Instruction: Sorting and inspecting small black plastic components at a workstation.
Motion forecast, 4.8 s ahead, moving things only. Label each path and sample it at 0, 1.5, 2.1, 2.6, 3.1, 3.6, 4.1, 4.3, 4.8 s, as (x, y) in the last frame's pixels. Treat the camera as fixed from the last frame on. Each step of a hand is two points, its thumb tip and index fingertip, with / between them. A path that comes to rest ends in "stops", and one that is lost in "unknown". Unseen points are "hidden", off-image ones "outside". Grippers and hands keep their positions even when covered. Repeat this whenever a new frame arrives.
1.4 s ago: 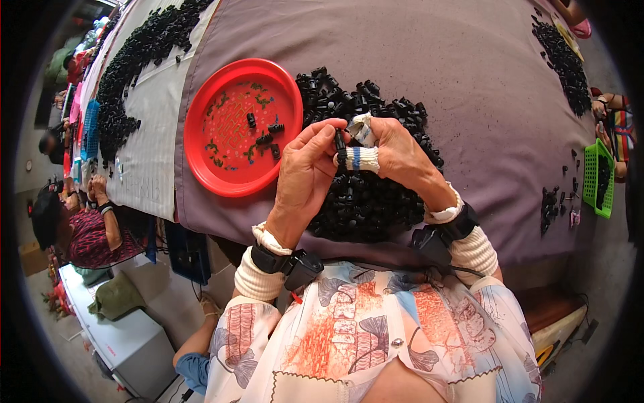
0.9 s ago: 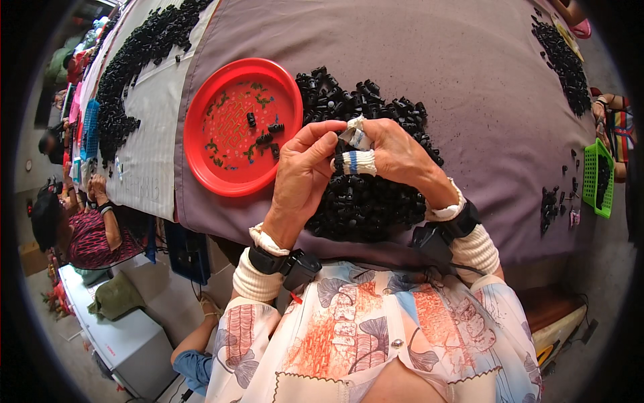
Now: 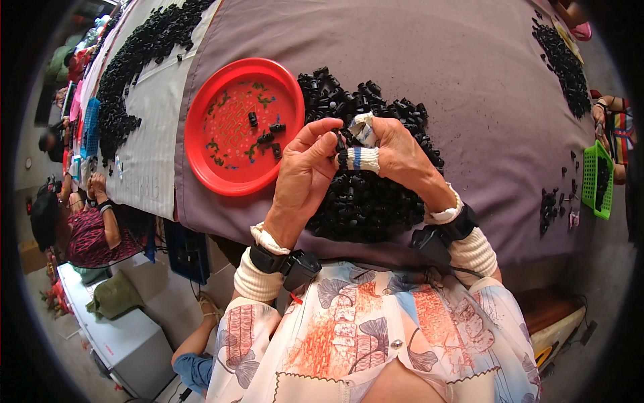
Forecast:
small black plastic component: (341, 140) (283, 142) (266, 137) (253, 133) stops
small cloth-wrapped metal blade: (357, 130) (374, 131) (378, 131) (378, 126) (357, 117) (352, 115) (358, 111) stops
left hand: (324, 134)/(336, 119) (271, 131)/(283, 116) (254, 129)/(254, 119) (339, 178)/(337, 167) (305, 117)/(326, 107) (314, 114)/(332, 104) (315, 113)/(332, 103) (320, 111)/(337, 102) (321, 113)/(339, 101)
right hand: (344, 157)/(357, 150) (357, 154)/(367, 149) (363, 150)/(378, 153) (368, 144)/(369, 146) (346, 149)/(359, 137) (340, 147)/(359, 135) (347, 138)/(357, 131) (351, 135)/(357, 127) (351, 131)/(359, 133)

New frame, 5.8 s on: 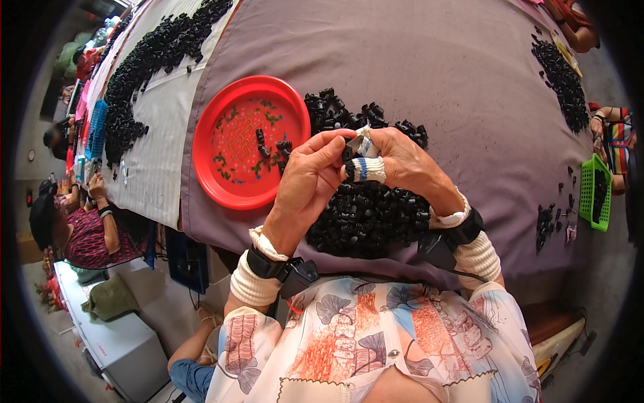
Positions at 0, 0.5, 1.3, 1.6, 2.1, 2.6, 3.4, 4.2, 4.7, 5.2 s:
small black plastic component: (347, 154) (347, 158) (339, 151) (337, 149) (304, 154) (276, 160) stops
small cloth-wrapped metal blade: (356, 143) (354, 149) (355, 145) (352, 147) (386, 131) (388, 132) (371, 123) (371, 138) (370, 139) (364, 143)
right hand: (347, 172)/(365, 164) (343, 174)/(367, 166) (344, 175)/(367, 166) (344, 177)/(360, 167) (382, 143)/(379, 147) (381, 146)/(382, 151) (367, 142)/(370, 149) (362, 163)/(359, 154) (361, 162)/(361, 160) (357, 168)/(364, 161)

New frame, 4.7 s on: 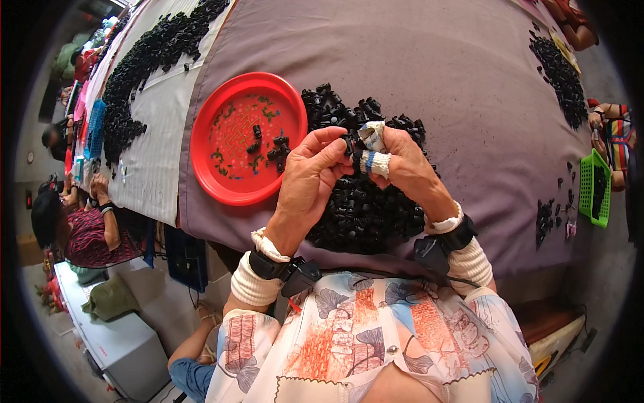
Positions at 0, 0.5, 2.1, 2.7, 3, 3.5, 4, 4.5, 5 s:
small cloth-wrapped metal blade: (366, 133) (361, 136) (357, 137) (353, 141) (354, 139) (352, 142) (352, 141) stops
right hand: (358, 156)/(358, 154) (354, 162)/(360, 155) (348, 166)/(365, 163) (347, 168)/(368, 161) stops

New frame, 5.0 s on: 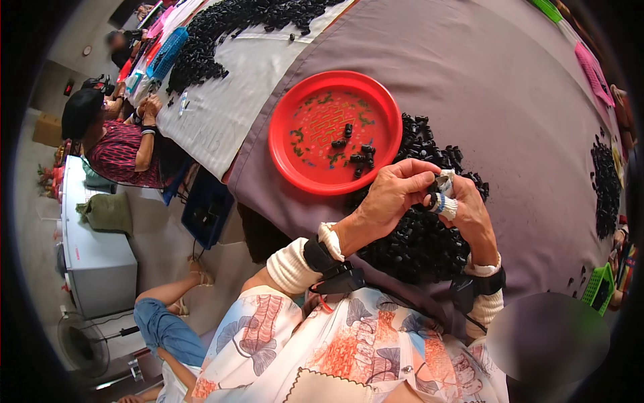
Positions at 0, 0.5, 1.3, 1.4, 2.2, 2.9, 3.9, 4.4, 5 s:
small cloth-wrapped metal blade: (442, 182) (442, 183) (444, 185) (444, 184) (442, 185) (440, 185) (452, 181) (455, 179) (461, 178)

